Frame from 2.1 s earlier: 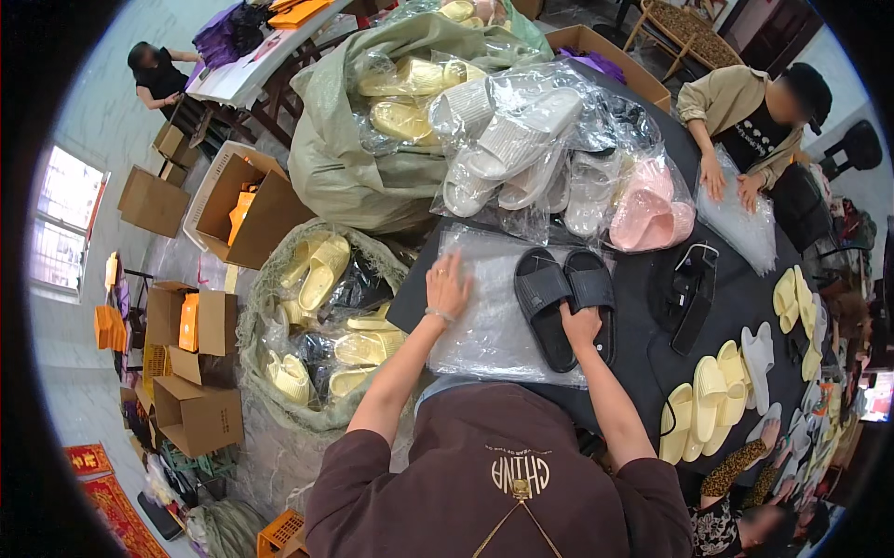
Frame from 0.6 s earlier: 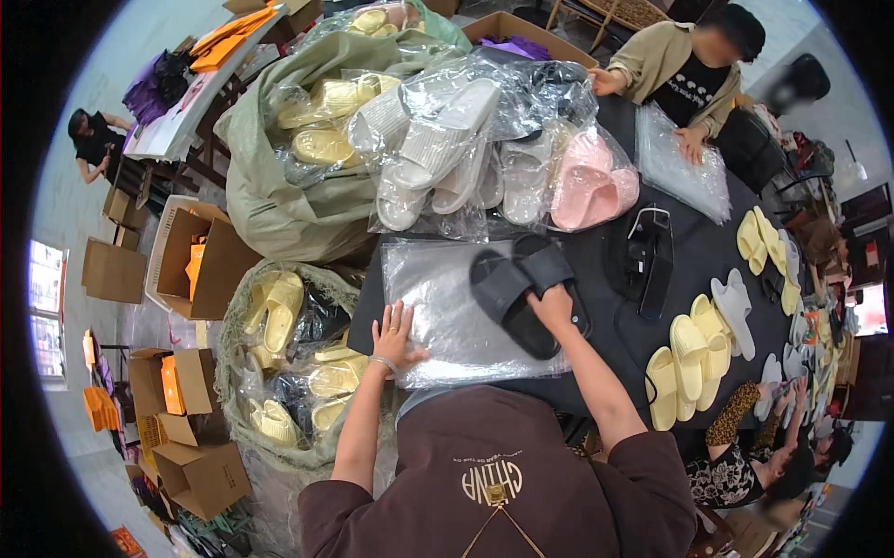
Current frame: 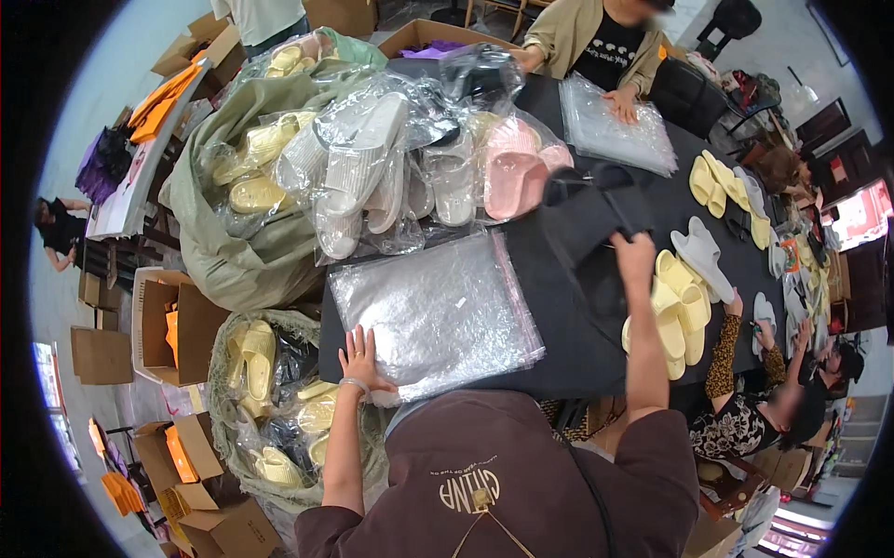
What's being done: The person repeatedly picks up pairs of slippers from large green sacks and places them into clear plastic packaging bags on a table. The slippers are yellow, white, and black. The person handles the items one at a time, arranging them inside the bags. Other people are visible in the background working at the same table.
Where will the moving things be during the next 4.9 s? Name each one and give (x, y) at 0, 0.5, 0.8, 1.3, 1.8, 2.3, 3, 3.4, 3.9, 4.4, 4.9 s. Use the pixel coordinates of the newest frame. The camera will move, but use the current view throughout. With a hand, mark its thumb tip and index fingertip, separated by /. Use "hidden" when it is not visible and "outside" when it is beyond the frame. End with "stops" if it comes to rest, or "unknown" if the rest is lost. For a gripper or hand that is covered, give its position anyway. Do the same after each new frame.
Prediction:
pair of black slippers: (594, 230) (644, 281) (673, 313) hidden hidden hidden hidden hidden hidden hidden hidden
pair of yellow slippers: (277, 465) (277, 465) (277, 465) (277, 465) (273, 467) (235, 466) (391, 322) (438, 308) (434, 324) (433, 321) (443, 302)
clear plastic slipper bag: (277, 462) (277, 462) (277, 462) (277, 462) (268, 464) (226, 464) (369, 340) (419, 318) (421, 323) (415, 324) (429, 312)
right hand: (610, 232)/(625, 243) (704, 264)/(716, 268) (524, 269)/(515, 259) (443, 338)/(436, 334) (448, 335)/(443, 332) (441, 331)/(435, 328) (446, 281)/(429, 282) (475, 332)/(464, 328) (515, 291)/(510, 291) (477, 269)/(477, 276) (512, 289)/(505, 282)

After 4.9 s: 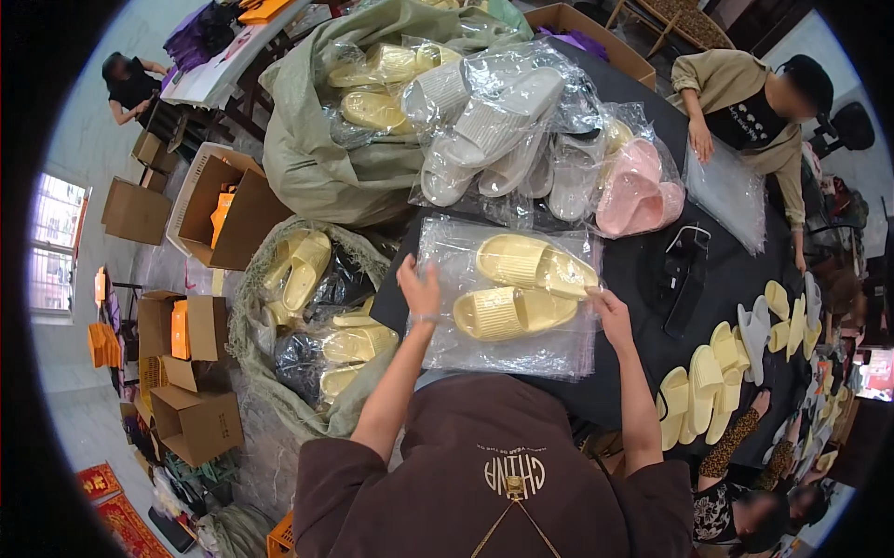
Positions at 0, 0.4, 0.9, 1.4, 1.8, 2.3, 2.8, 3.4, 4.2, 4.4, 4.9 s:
pair of yellow slippers: (524, 287) (524, 287) (513, 293) (506, 294) (528, 289) (660, 275) (502, 290) (526, 297) (511, 302) (478, 297) (567, 292)
left hand: (432, 265)/(410, 256) (438, 334)/(426, 334) (438, 334)/(433, 330) (432, 345)/(429, 352) (425, 343)/(418, 350) (425, 347)/(416, 349) (451, 303)/(454, 276) (441, 243)/(428, 237) (445, 298)/(442, 268) (448, 304)/(451, 273) (452, 299)/(441, 265)
right hand: (592, 301)/(588, 292) (549, 294)/(545, 276) (532, 299)/(525, 292) (512, 308)/(508, 288) (539, 300)/(535, 288) (666, 285)/(674, 262) (523, 292)/(529, 288) (530, 303)/(538, 303) (514, 313)/(521, 305) (481, 301)/(486, 294) (570, 291)/(580, 288)

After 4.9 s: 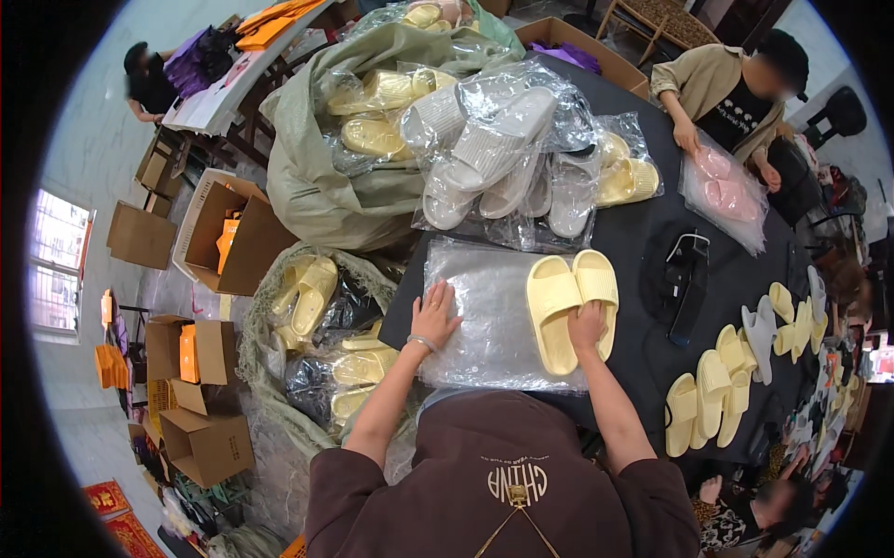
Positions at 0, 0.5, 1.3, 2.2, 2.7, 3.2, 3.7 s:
pair of yellow slippers: (571, 307) (572, 308) (566, 320) (571, 336) (571, 328) stops
left hand: (459, 319)/(448, 287) (442, 249)/(432, 254) (444, 354)/(419, 313) (439, 367)/(438, 322) (444, 319)/(420, 305) (447, 315)/(421, 312) (448, 300)/(433, 300)
right hand: (574, 306)/(584, 303) (571, 307)/(582, 303) (578, 325)/(580, 312) (583, 338)/(576, 333) (574, 333)/(571, 323) (569, 331)/(566, 324) (568, 332)/(562, 321)

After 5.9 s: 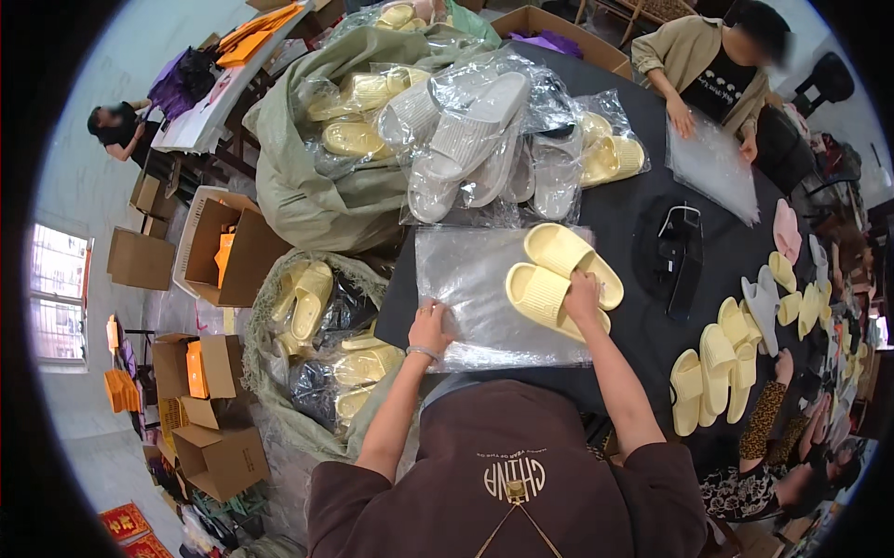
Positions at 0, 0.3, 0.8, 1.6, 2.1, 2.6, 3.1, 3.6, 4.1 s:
pair of yellow slippers: (563, 280) (563, 280) (692, 279) (720, 313) stops
pile of bagged white slippers: (462, 138) (462, 138) (462, 138) (462, 138) (495, 117) (538, 113) (475, 73) stops
bunch of bagged yellow slippers: (356, 116) (356, 116) (356, 116) (356, 116) (356, 116) (356, 116) (356, 116) (383, 106) (364, 101)
left hand: (449, 337)/(447, 310) (449, 295)/(450, 250) (445, 300)/(444, 247) (460, 299)/(447, 248) unknown
right hand: (568, 286)/(568, 279) (566, 285)/(566, 271) (704, 298)/(708, 294) (481, 236)/(461, 207) (479, 160)/(471, 151) (540, 157)/(530, 146) (384, 143)/(386, 91) (428, 111)/(426, 97) (420, 75)/(417, 73)

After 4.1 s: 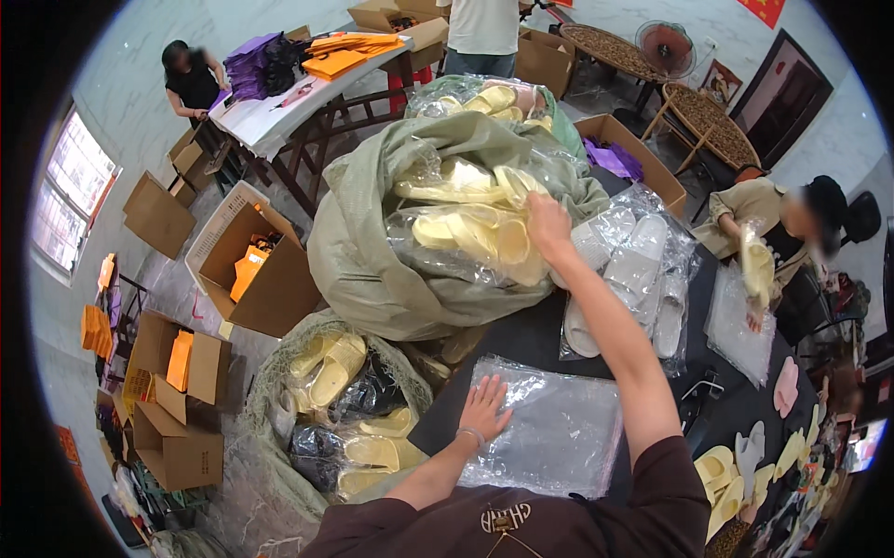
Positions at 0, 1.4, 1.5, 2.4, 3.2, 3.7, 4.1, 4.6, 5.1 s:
bunch of bagged yellow slippers: (478, 220) (654, 288) stops
bagged pair of yellow slippers: hidden (453, 202) (453, 202) (568, 217) (687, 299) (685, 325) stops
large green woven sack: (422, 248) (422, 248) (422, 248) (422, 248) (397, 281) (347, 360) (343, 393) (429, 396) (533, 438)
left hand: (510, 411)/(504, 384) (509, 412)/(503, 385) (510, 412)/(503, 385) (505, 404)/(492, 374) (245, 317)/(249, 300) (208, 415)/(211, 396) (229, 501)/(231, 480) (425, 428)/(413, 406) outside/(526, 524)
right hand: (536, 209)/(533, 203) (522, 241)/(520, 208) (486, 243)/(475, 206) (623, 213)/(617, 203) (681, 313)/(686, 298) (539, 300)/(525, 262) (452, 298)/(442, 283) (466, 373)/(448, 351) (562, 454)/(565, 416)

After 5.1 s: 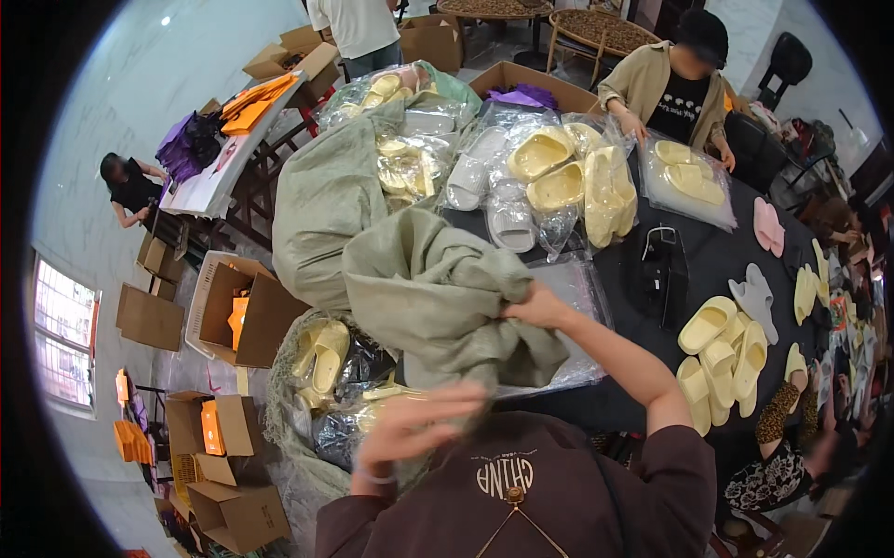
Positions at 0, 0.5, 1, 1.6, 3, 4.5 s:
large green woven sack: (447, 300) (559, 303) (762, 417) (707, 520) hidden hidden
left hand: (458, 417)/(458, 375) (459, 257)/(462, 248) (720, 389)/(721, 388) (665, 534)/(674, 523) (634, 364)/(642, 366) (454, 355)/(431, 351)
right hand: (495, 317)/(487, 284) (643, 307)/(659, 263) (771, 432)/(787, 432) (657, 512)/(677, 520) (741, 517)/(747, 513) (600, 316)/(617, 304)

